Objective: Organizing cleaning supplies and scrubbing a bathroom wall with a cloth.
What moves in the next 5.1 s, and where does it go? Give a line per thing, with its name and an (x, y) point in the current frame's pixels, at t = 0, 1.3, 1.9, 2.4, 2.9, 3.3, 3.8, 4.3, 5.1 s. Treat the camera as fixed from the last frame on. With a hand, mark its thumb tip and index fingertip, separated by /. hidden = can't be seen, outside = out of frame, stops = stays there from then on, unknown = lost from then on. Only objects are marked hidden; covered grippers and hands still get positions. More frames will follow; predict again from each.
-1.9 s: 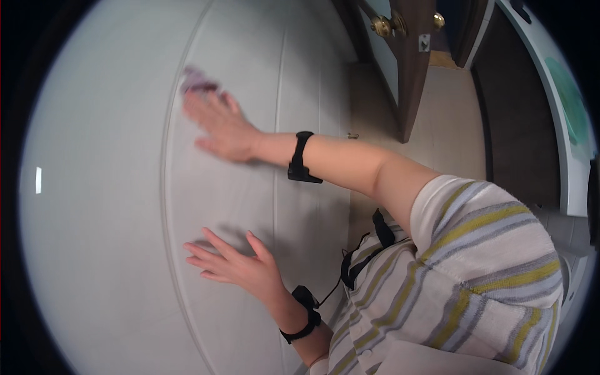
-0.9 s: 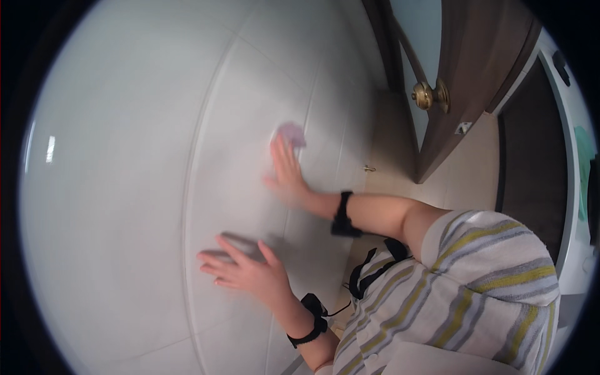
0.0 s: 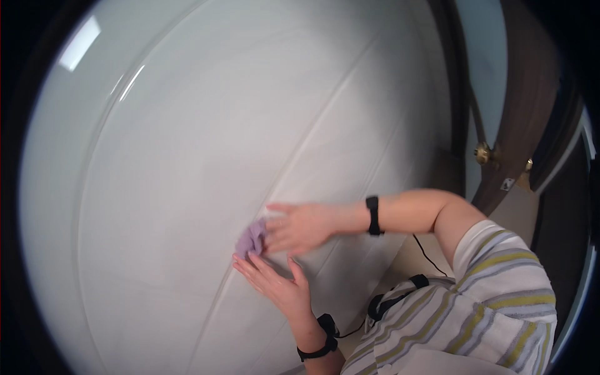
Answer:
small purple cloth: (251, 238) (232, 243) (240, 247) (246, 249) (229, 220) (284, 283) (396, 174) (405, 162) (405, 177)
left hand: (287, 260)/(248, 250) (296, 296)/(267, 296) (317, 296)/(290, 291) (302, 301)/(274, 298) (303, 301)/(276, 299) (288, 295)/(258, 300) (313, 279)/(287, 271) unknown
right hand: (291, 253)/(262, 246) (282, 265)/(254, 257) (283, 175)/(259, 152) (288, 267)/(265, 261) (270, 241)/(247, 242) (309, 282)/(291, 284) (352, 203)/(371, 176) (367, 189)/(382, 167) (380, 178)/(394, 171)

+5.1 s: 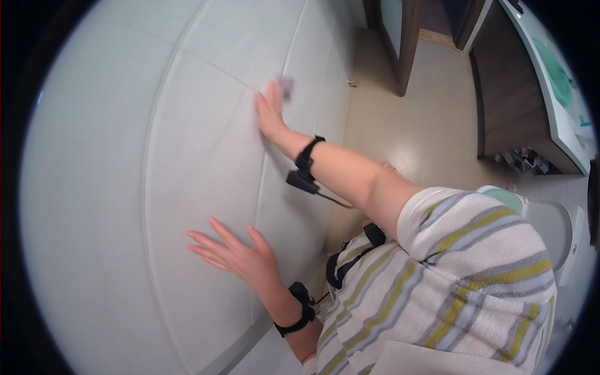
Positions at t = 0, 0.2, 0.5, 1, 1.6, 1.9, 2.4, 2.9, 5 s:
small purple cloth: (284, 88) (276, 147) (159, 49) (83, 105) (100, 230) outside hidden hidden hidden
right hand: (254, 103)/(270, 88) (246, 159)/(258, 134) (171, 112)/(168, 64) (130, 175)/(95, 130) (172, 250)/(127, 253) (104, 73)/(104, 24) unknown

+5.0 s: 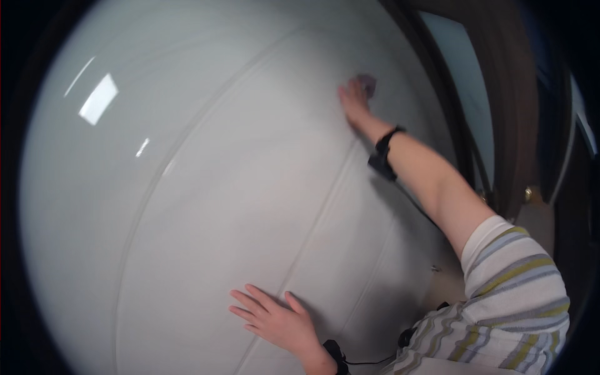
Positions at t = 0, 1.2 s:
small purple cloth: (366, 86) (324, 251)
left hand: (287, 296)/(250, 285) (311, 330)/(286, 312)
right hand: (337, 88)/(350, 79) (305, 294)/(309, 263)

